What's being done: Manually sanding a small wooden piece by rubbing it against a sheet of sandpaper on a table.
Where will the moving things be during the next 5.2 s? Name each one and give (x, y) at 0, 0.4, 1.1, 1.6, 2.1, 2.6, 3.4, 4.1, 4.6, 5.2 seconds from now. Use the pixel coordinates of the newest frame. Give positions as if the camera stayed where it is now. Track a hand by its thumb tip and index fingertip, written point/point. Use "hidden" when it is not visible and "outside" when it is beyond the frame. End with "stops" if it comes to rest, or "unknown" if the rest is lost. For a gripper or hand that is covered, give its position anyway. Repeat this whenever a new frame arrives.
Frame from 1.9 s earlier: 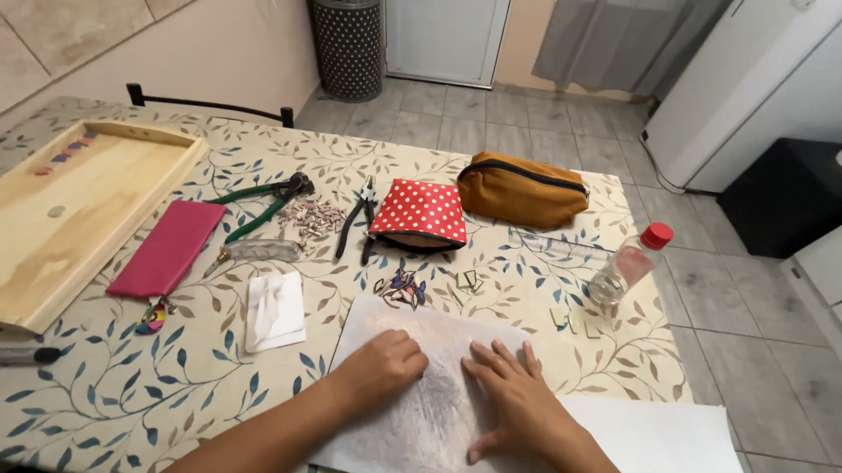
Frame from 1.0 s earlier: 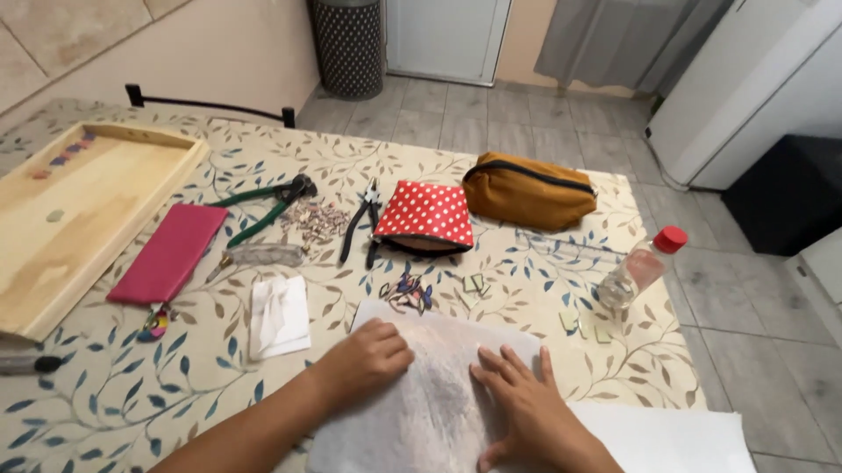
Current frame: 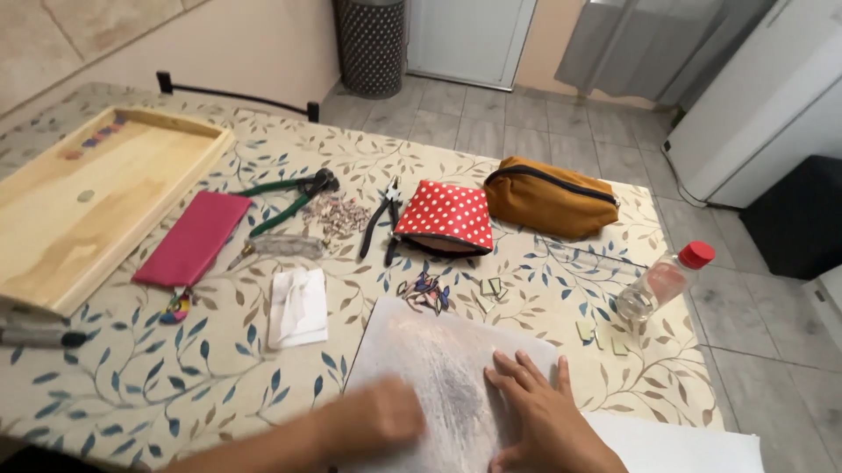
left hand: (423, 431)/(410, 432) (394, 378)/(390, 380) (396, 410)/(385, 421) (395, 426)/(385, 428) (389, 448)/(380, 449) (385, 432)/(367, 445) (393, 422)/(376, 429) (394, 402)/(379, 426) (387, 416)/(370, 436) (386, 431)/(372, 433)

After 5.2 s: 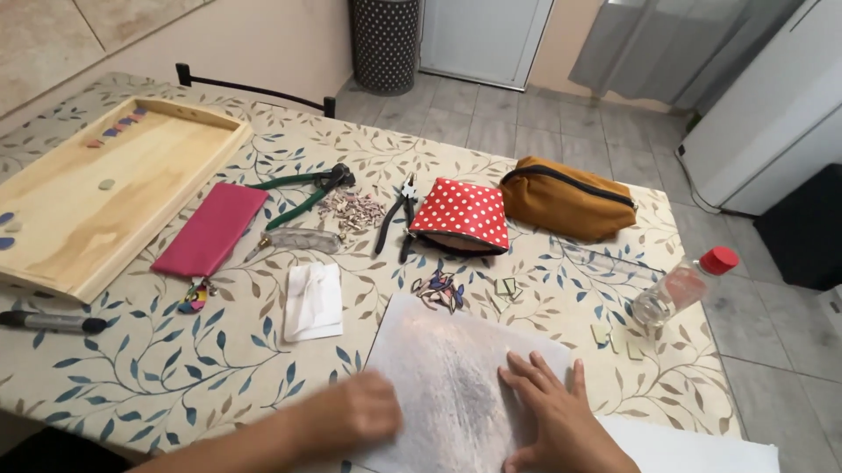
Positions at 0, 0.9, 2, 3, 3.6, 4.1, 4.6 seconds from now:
left hand: (403, 424)/(389, 425) (379, 419)/(374, 431) (368, 423)/(364, 434) (396, 395)/(382, 407) (403, 393)/(385, 418) (404, 399)/(393, 410) (444, 414)/(446, 414)

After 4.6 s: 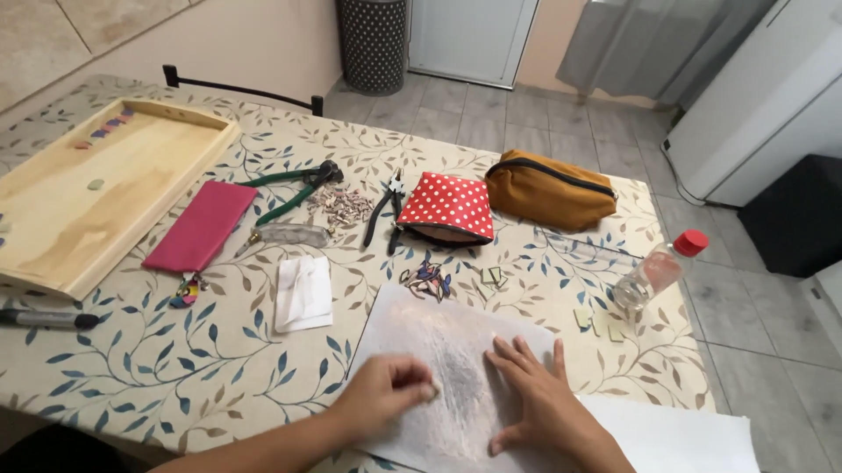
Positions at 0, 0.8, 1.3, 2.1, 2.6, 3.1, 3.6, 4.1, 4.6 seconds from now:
small pale wooden piece: (435, 388) (471, 348) (464, 351) (476, 373) (490, 386) hidden hidden hidden hidden
left hand: (432, 398)/(434, 398) (467, 346)/(471, 343) (462, 350)/(461, 347) (470, 361)/(475, 357) (476, 369)/(476, 363) (411, 335)/(392, 295) stops
right hand: (485, 459)/(487, 355) (467, 367)/(475, 334) (469, 374)/(487, 382) (474, 359)/(471, 377) (495, 381)/(506, 405) (527, 405)/(526, 414) (533, 434)/(527, 439) (528, 416)/(532, 432) (533, 410)/(531, 419)

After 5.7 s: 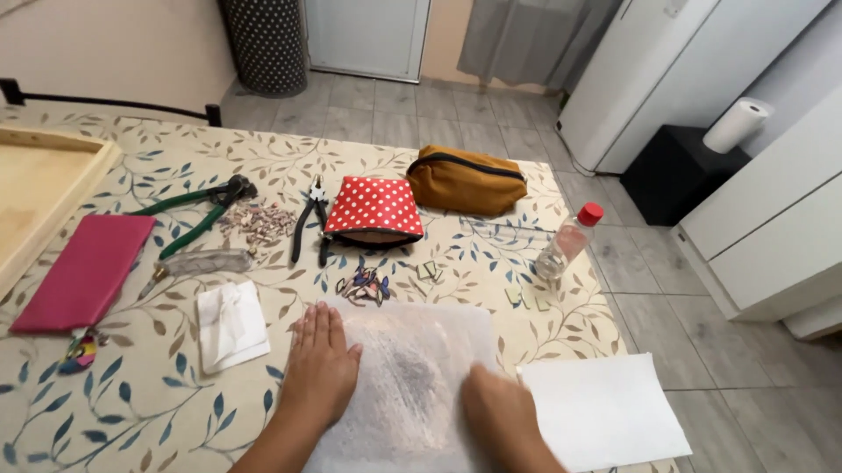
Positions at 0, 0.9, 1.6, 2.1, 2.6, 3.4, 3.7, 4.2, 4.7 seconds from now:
left hand: (360, 343)/(332, 307) (360, 343)/(332, 308) (360, 343)/(333, 308) (359, 343)/(331, 307) (397, 352)/(388, 311) (371, 333)/(362, 307) (377, 374)/(339, 320) stops
right hand: (476, 388)/(479, 392) (463, 339)/(460, 340) (479, 365)/(478, 377) (461, 357)/(469, 356) (452, 361)/(469, 386) (456, 384)/(472, 400) (482, 398)/(481, 397) (473, 407)/(479, 409) (476, 413)/(483, 417)

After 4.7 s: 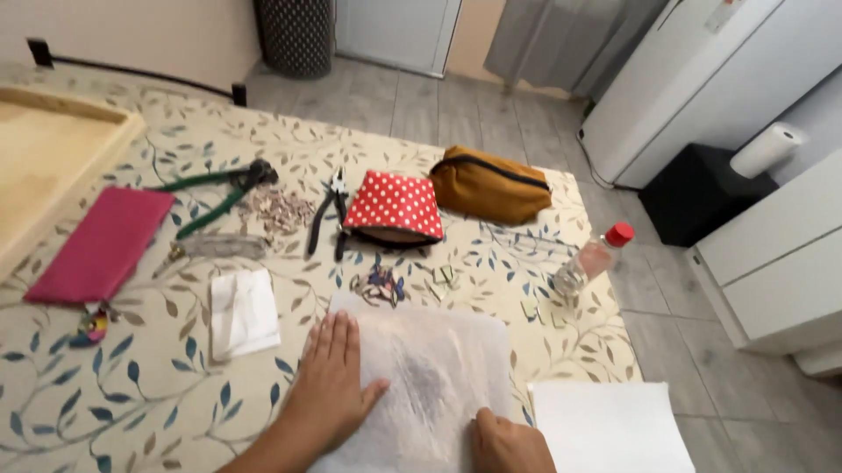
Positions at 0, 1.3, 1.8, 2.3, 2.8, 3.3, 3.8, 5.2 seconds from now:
small pale wooden piece: hidden hidden hidden hidden hidden (451, 342) (455, 339) (442, 364)
left hand: (388, 375)/(354, 318) (386, 378)/(351, 322) (388, 376)/(353, 319) (387, 371)/(354, 314) (388, 373)/(353, 317) (473, 386)/(441, 307) (489, 428)/(469, 372) (437, 350)/(442, 347)
right hand: (483, 425)/(490, 429) (449, 361)/(455, 370) (462, 380)/(465, 391) (465, 381)/(471, 390) (465, 375)/(472, 388) (450, 333)/(454, 352) (456, 338)/(465, 354) (438, 375)/(442, 359)

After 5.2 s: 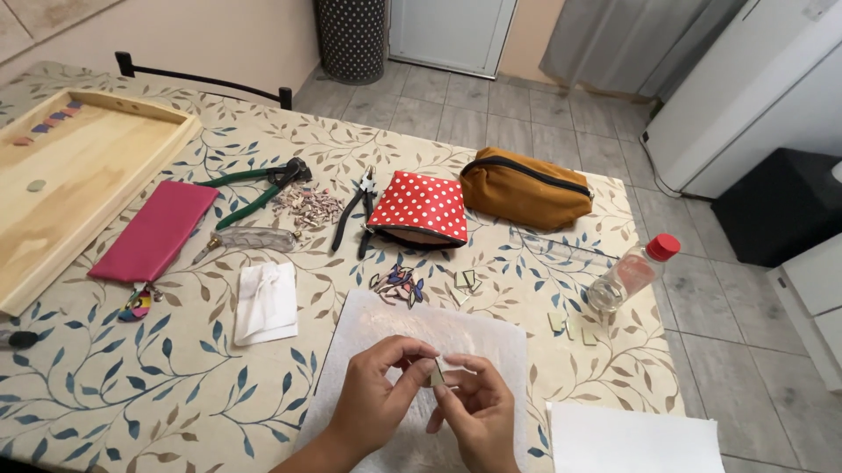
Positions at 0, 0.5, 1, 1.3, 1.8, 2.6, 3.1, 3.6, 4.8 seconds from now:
left hand: (429, 360)/(436, 357) (427, 353)/(435, 350) (432, 355)/(429, 357) (432, 356)/(428, 359) (432, 357)/(428, 362) (449, 438)/(425, 444) (414, 401)/(403, 411) (381, 348)/(375, 359) (396, 402)/(386, 411)
right hand: (435, 386)/(441, 370) (446, 382)/(439, 369) (452, 373)/(445, 392) (452, 371)/(440, 390) (450, 372)/(436, 393) (457, 469)/(473, 378) (454, 470)/(471, 380) (452, 467)/(470, 379) outside/(470, 380)

